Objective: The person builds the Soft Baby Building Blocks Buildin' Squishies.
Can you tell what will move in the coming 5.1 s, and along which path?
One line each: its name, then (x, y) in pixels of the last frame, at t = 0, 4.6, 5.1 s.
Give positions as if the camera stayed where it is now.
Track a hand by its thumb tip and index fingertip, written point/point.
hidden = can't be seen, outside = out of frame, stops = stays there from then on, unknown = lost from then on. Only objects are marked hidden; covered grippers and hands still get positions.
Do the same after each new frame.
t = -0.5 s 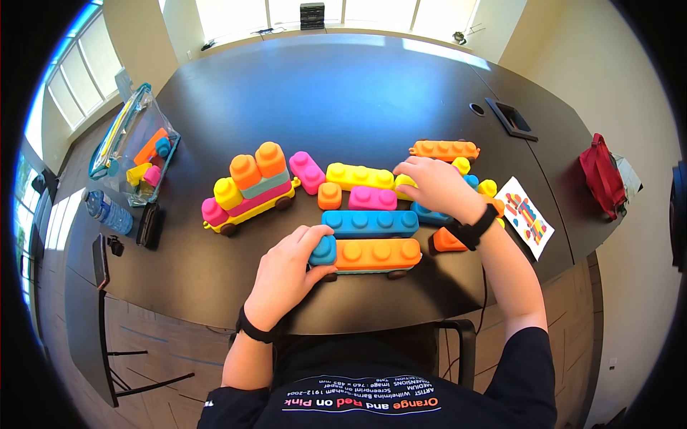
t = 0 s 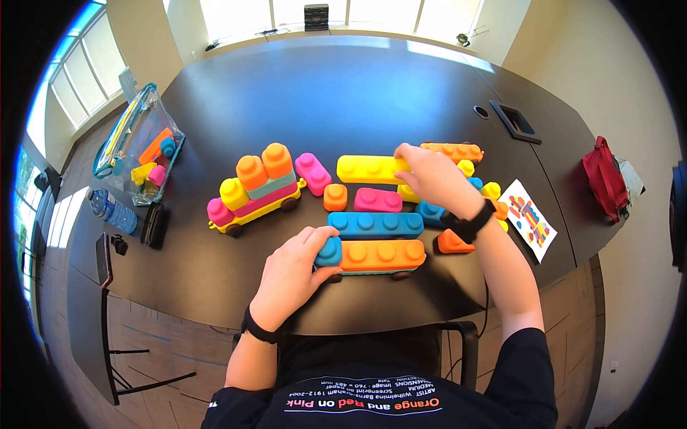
long yellow block: (372, 169) hidden (383, 250)

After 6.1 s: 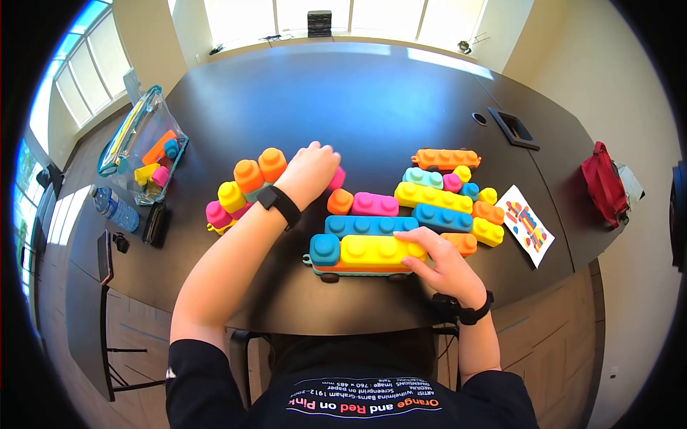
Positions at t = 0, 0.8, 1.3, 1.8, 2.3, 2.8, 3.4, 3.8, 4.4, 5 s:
long yellow block: (382, 251) (387, 250) (385, 250) (384, 250) (380, 248) (373, 260) stops
pink two-stud block: (336, 177) (349, 243) (343, 243) stops
pink two-stud block: (376, 205) (376, 205) (376, 205) (374, 204) (398, 202) (398, 240) stops
left hand: (323, 167)/(327, 163) (347, 251)/(359, 229) (346, 259)/(349, 220) (339, 260)/(337, 222) (338, 259)/(336, 221) (343, 259)/(339, 222) (342, 258)/(338, 221) (341, 259)/(337, 222) (345, 259)/(337, 221) (342, 257)/(331, 215)
right hand: (403, 257)/(398, 233) (401, 258)/(395, 234) (401, 258)/(396, 233) (391, 206)/(398, 197) (416, 204)/(422, 192) (403, 247)/(404, 222) (397, 250)/(397, 224) (413, 241)/(409, 217) (452, 219)/(456, 206) (409, 228)/(394, 215)

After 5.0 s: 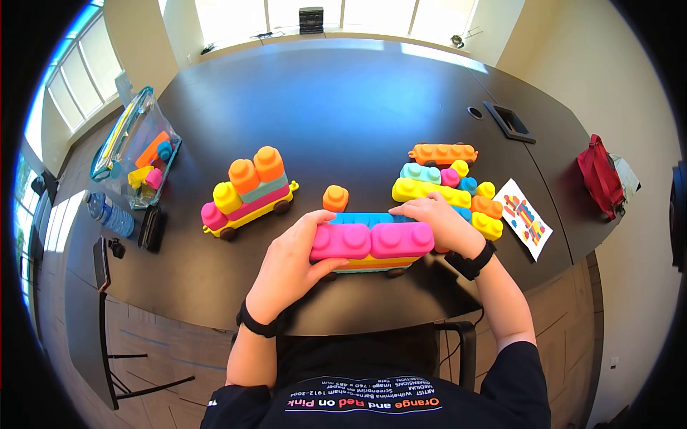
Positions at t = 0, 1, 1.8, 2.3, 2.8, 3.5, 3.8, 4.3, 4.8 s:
teal toy wagon with orange and blue blocks: (365, 269) (363, 270) (363, 270) (367, 270) (367, 269) (363, 271) (362, 264) (362, 157) (355, 165)
long yellow block: (375, 261) (371, 263) (371, 263) (376, 262) (376, 261) (372, 263) (370, 256) (369, 149) (365, 152)
pink two-stud block: (340, 241) (343, 256) (343, 256) (343, 256) (342, 255) (346, 257) (337, 251) (339, 138) (337, 141)
pink two-stud block: (403, 239) (400, 254) (400, 254) (403, 254) (402, 253) (397, 255) (397, 249) (397, 139) (385, 142)
long blue four-stud block: (370, 219) (376, 229) (377, 236) (382, 235) (382, 234) (377, 237) (372, 228) (373, 117) (363, 121)
small orange block: (335, 198) (335, 198) (335, 198) (340, 196) (326, 164) (320, 223) (316, 218) (327, 98) (325, 106)
left hand: (343, 256)/(330, 214) (324, 238)/(314, 193) (322, 242)/(315, 205) (343, 202)/(347, 175) (331, 181)/(328, 140) (330, 254)/(317, 195) (320, 263)/(316, 229) (317, 148)/(309, 119) (299, 152)/(297, 118)
right hand: (408, 225)/(393, 212) (423, 224)/(422, 200) (416, 234)/(412, 214) (419, 232)/(416, 212) (420, 232)/(417, 213) (418, 243)/(421, 201) (412, 255)/(413, 214) (402, 147)/(405, 119) (393, 149)/(394, 125)

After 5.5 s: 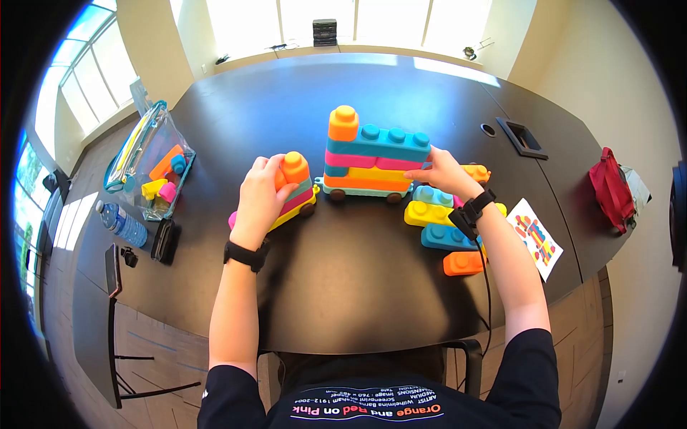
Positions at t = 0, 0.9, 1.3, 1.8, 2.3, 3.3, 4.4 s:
orange wheeled wagon base: (472, 174) (472, 174) (451, 171) (388, 254) (369, 284) (385, 279) (379, 292)
blue three-stud block: (448, 238) (448, 238) (448, 238) (448, 238) (448, 238) (450, 238) (372, 270)
left hand: (292, 181)/(283, 154) (307, 183)/(298, 161) (348, 246)/(346, 225) (349, 271)/(340, 224) (355, 300)/(357, 260) (350, 281)/(353, 259) (347, 287)/(350, 251)
right hand: (405, 171)/(407, 148) (452, 157)/(453, 137) (459, 180)/(450, 161) (408, 261)/(397, 227) (383, 290)/(379, 269) (458, 239)/(465, 226) (400, 273)/(409, 258)

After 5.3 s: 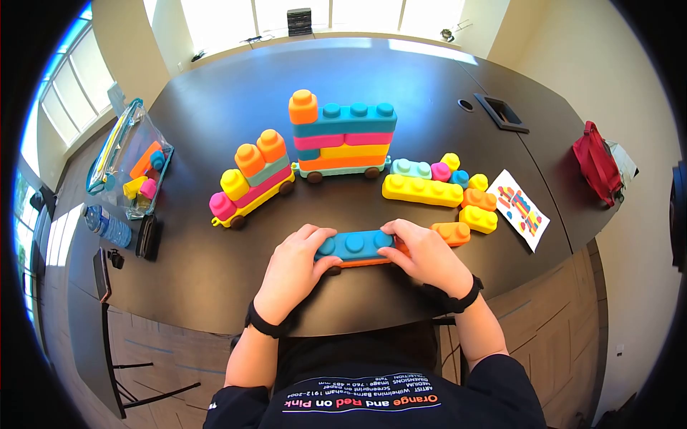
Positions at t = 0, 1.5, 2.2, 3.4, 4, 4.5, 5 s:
blue three-stud block: (355, 246) (352, 246) (354, 245) (349, 246) (343, 255) stops
small yellow block: (478, 182) (408, 240) (404, 240) stops
orange two-stud block: (451, 234) (451, 234) (451, 234) (446, 234) (352, 225) (329, 235) (328, 237)
left hand: (337, 256)/(332, 231) (337, 257)/(329, 232) (336, 258)/(330, 233) (336, 258)/(328, 232) (311, 247)/(309, 202) (321, 250)/(318, 216) (331, 254)/(323, 222)
right hand: (382, 250)/(386, 231) (417, 247)/(409, 225) (406, 247)/(402, 228) (463, 234)/(466, 221) (379, 223)/(382, 204) (352, 237)/(354, 217) (354, 249)/(355, 226)

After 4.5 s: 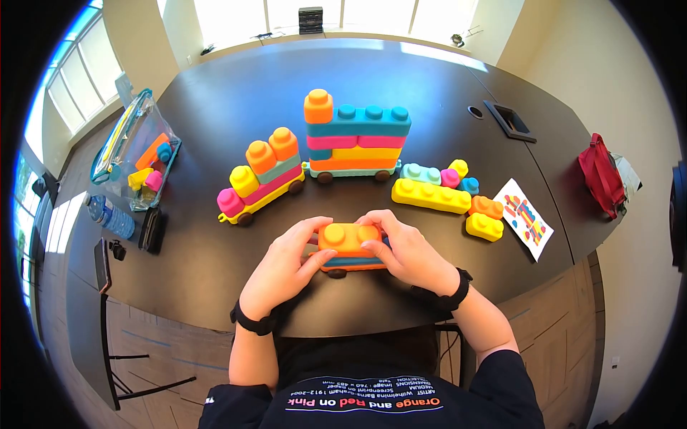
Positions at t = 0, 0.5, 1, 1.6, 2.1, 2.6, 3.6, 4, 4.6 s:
blue three-stud block: (354, 261) (354, 261) (382, 250) (385, 250) (382, 254) (372, 258) (368, 261) stops
orange two-stud block: (487, 207) (487, 207) (482, 204) (494, 201) (411, 235) (403, 240) (402, 242) (410, 242) (410, 246)
yellow two-stud block: (485, 226) (485, 226) (485, 226) (485, 226) (485, 226) (485, 226) (485, 226) (482, 225) (394, 220)
left hand: (331, 251)/(330, 218) (341, 256)/(335, 223) (347, 258)/(341, 227) (346, 256)/(339, 224) (343, 256)/(338, 226) (339, 257)/(334, 225) (338, 255)/(334, 225) (347, 257)/(343, 224) (343, 248)/(342, 194)
right hand: (363, 240)/(365, 220) (364, 252)/(365, 229) (476, 201)/(482, 185) (502, 198)/(511, 193) (427, 231)/(431, 218) (413, 243)/(403, 219) (423, 244)/(418, 205) (481, 230)/(488, 210) (409, 237)/(414, 193)

